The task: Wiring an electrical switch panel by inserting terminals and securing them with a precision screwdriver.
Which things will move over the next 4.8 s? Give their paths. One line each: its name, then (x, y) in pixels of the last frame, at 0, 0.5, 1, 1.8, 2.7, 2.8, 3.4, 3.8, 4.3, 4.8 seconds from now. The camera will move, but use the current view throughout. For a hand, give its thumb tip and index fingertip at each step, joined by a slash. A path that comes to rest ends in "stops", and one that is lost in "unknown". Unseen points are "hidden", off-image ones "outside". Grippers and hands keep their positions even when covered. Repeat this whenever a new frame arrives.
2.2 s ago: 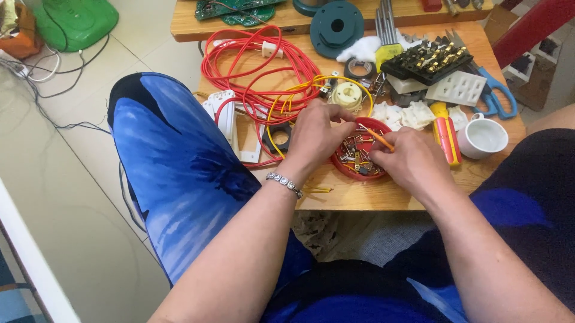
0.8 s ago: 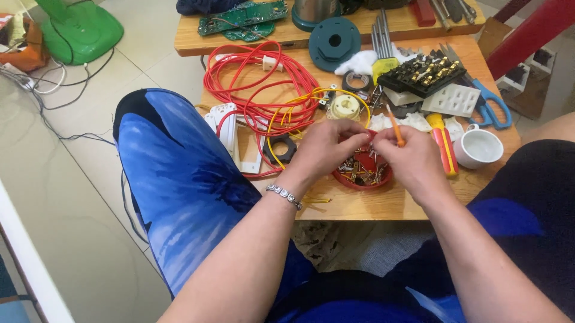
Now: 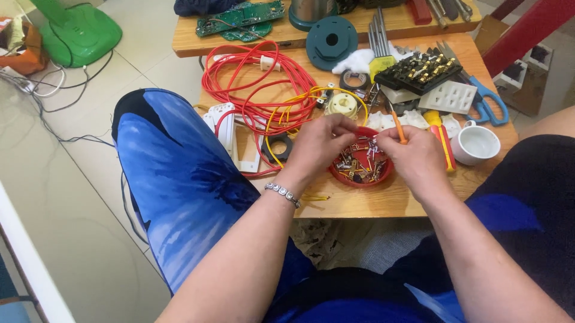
orange precision screwdriver: (399, 128) (388, 143) (393, 131) (405, 126) (399, 134) (399, 132) (387, 122) (370, 128) (361, 132) (361, 133)
short yellow wire with metal terminal: hidden hidden hidden (363, 125) (358, 125) (356, 124) (349, 124) (342, 127) (336, 120) (338, 122)
left hand: (353, 144)/(358, 132) (347, 136)/(351, 127) (352, 135)/(356, 129) (362, 132)/(365, 127) (376, 137)/(367, 121) (372, 128)/(367, 121) (345, 113)/(350, 112) (340, 115)/(343, 113) (334, 114)/(333, 108) (337, 117)/(335, 112)
right hand: (376, 144)/(379, 144) (377, 156)/(378, 155) (374, 142)/(376, 145) (376, 127)/(379, 127) (374, 129)/(375, 131) (373, 126)/(374, 129) (374, 125)/(369, 133) (374, 142)/(369, 120) (372, 144)/(362, 130) (372, 146)/(363, 131)

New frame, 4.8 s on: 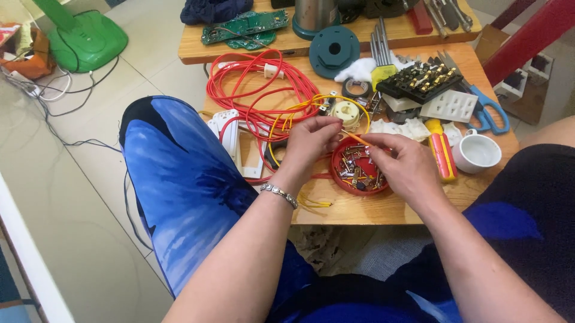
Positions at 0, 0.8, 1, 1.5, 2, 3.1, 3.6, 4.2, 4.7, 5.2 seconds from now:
right hand: (373, 155)/(365, 141) (368, 159)/(372, 148) (374, 151)/(373, 147) (375, 155)/(377, 153) (372, 155)/(378, 152) (372, 151)/(373, 154) (367, 156)/(373, 150) (367, 153)/(370, 156) stops

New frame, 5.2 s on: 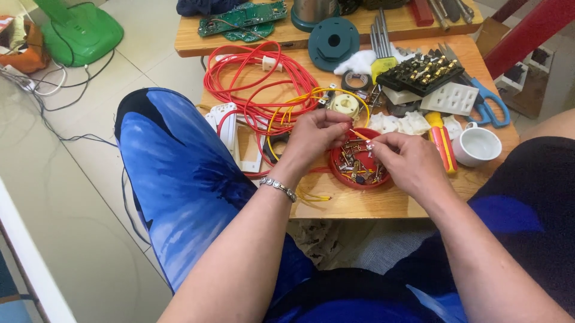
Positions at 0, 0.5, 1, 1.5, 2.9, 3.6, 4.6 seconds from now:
orange precision screwdriver: (366, 138) (364, 137) (369, 133) (396, 134) (377, 157) (378, 151) (403, 125)
right hand: (371, 146)/(372, 152) (372, 146)/(372, 151) (376, 145)/(373, 150) (389, 144)/(389, 143) (379, 176)/(375, 169) (376, 168)/(378, 169) (387, 133)/(390, 139)

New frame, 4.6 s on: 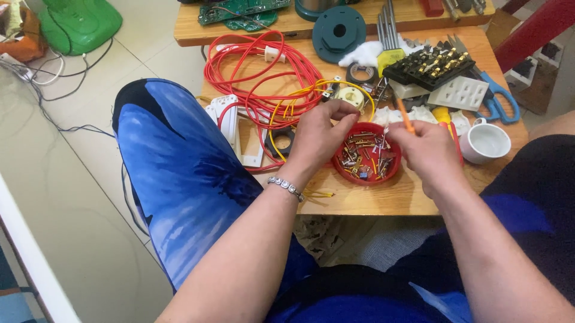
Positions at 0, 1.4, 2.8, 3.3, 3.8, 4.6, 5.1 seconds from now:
orange precision screwdriver: (406, 120) (374, 127) (367, 128) stops
left hand: (353, 121)/(357, 114) (342, 99)/(343, 100) (345, 109)/(343, 110) (344, 111)/(344, 112) (345, 112)/(345, 112) (348, 114)/(348, 113) (350, 114)/(348, 115)
right hand: (389, 128)/(392, 135) (375, 139)/(371, 125) (380, 138)/(375, 130) (381, 137)/(376, 143) (376, 141)/(378, 139) (382, 135)/(373, 143) (382, 135)/(373, 138)

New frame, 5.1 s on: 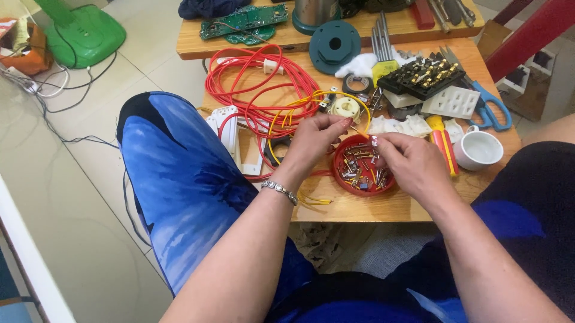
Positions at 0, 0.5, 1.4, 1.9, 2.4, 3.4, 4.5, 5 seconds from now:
orange precision screwdriver: (366, 137) (367, 139) (402, 148) (405, 132) (381, 144) (376, 144) (389, 133) (387, 134)
round red dish of small metal parts: (364, 165) (364, 165) (364, 165) (359, 156) (357, 155) (357, 155) (359, 157) (362, 160)
short yellow wire with metal terminal: (346, 128) (347, 129) (328, 135) hidden hidden hidden hidden (348, 115)
left hand: (348, 122)/(347, 123) (349, 123)/(347, 123) (349, 135)/(349, 128) (354, 140)/(355, 132) (352, 146)/(354, 135) (344, 141)/(351, 134) (363, 134)/(361, 134) (346, 116)/(347, 116)
right hand: (379, 143)/(371, 146) (375, 149)/(370, 147) (398, 158)/(403, 159) (398, 148)/(392, 142) (385, 158)/(379, 147) (371, 159)/(377, 154) (372, 148)/(377, 145) (366, 144)/(369, 138)

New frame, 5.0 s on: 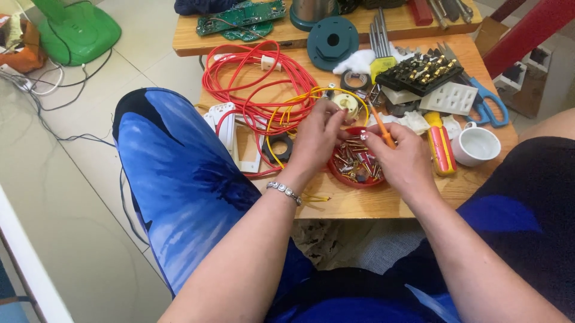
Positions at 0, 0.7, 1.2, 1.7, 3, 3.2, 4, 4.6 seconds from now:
orange precision screwdriver: (384, 130) (364, 133) (364, 134) (362, 134) (361, 135) (369, 140) stops
short yellow wire with metal terminal: (344, 111) (334, 106) (340, 112) (342, 115) stops
left hand: (343, 112)/(343, 112) (335, 111)/(332, 106) (339, 113)/(337, 112) (339, 116)/(337, 114) (341, 120)/(340, 120) stops
right hand: (363, 141)/(366, 135) (366, 145)/(362, 132) (366, 146)/(362, 134) (371, 147)/(366, 136) (369, 144)/(372, 146) stops

